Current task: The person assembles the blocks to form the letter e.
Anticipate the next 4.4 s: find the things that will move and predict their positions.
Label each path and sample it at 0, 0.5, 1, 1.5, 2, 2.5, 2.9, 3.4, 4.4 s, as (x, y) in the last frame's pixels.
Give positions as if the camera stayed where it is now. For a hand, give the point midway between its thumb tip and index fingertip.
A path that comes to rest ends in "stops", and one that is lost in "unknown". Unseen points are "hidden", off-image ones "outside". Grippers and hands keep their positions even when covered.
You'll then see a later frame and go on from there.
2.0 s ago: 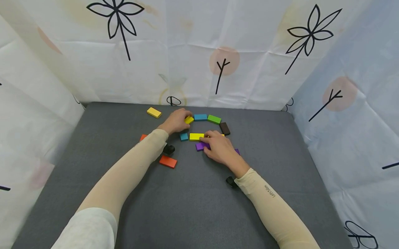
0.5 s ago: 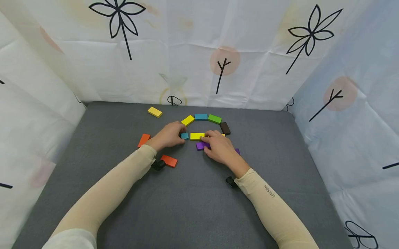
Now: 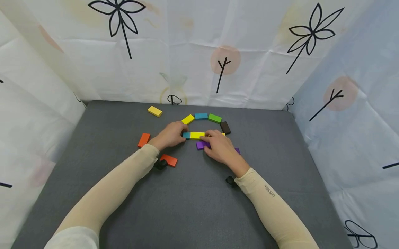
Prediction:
orange rectangular block: (144, 140) (144, 140) (144, 140) (143, 141) (145, 140) (161, 134) (170, 131) (176, 131) (180, 132)
left hand: (185, 137) (186, 136) (162, 128) (141, 140) (143, 139) (158, 133) (168, 131) (174, 130) (178, 132)

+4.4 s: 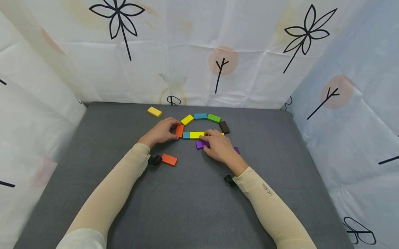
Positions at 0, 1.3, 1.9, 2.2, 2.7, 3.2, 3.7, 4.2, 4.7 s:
left hand: (178, 131) (184, 119) (178, 130) (178, 130) (178, 130) (178, 127) (153, 108) (150, 110) (152, 112)

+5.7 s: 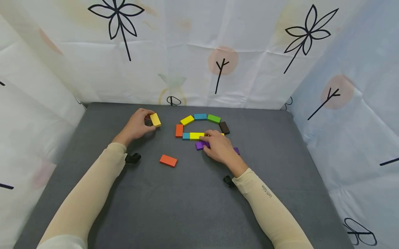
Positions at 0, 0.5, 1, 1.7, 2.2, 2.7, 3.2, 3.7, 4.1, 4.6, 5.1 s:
pale yellow rectangular block: (155, 120) (160, 124) (164, 131) (169, 138) (174, 142) (176, 144) stops
left hand: (152, 120) (156, 125) (162, 132) (167, 139) (172, 143) (175, 145) (176, 145) (176, 145) (176, 144) (173, 146) (165, 156)

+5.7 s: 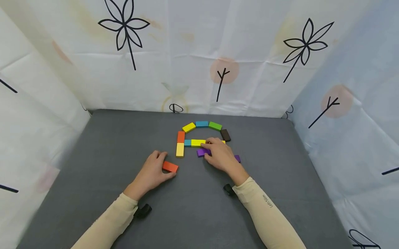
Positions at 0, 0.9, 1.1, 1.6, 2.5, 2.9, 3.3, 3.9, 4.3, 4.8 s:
orange rectangular block: (170, 167) (169, 167) (169, 166) (175, 165) (182, 164) stops
left hand: (169, 165) (166, 169) (167, 167) (173, 166) (180, 166) (180, 166) unknown

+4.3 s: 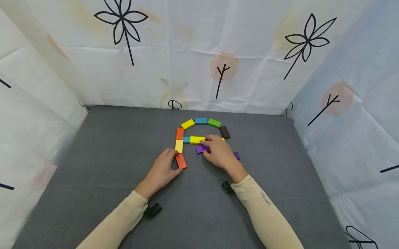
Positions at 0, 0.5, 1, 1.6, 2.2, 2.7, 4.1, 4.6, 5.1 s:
purple rectangular block: (202, 149) (202, 149) (202, 149) (202, 149) (202, 149) (202, 149) (200, 160) (197, 165) (194, 168)
left hand: (179, 163) (179, 163) (178, 161) (178, 170) (176, 174) (175, 172) stops
right hand: (200, 146) (200, 146) (201, 146) (203, 146) (201, 150) (201, 150) (198, 162) (194, 167) (191, 171)

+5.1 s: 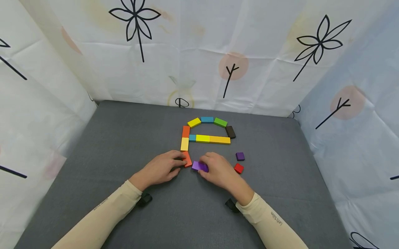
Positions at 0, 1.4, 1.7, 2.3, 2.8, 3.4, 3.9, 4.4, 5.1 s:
small red square block: (239, 168) (239, 168) (239, 168) (239, 168) (239, 168) (239, 168) (238, 167) (237, 165) (215, 169)
left hand: (182, 167) (182, 167) (182, 168) (183, 168) (185, 167) (190, 181) stops
right hand: (197, 169) (195, 173) (195, 173) (195, 173) (197, 170) (234, 159) (236, 169) (234, 166) (211, 171)

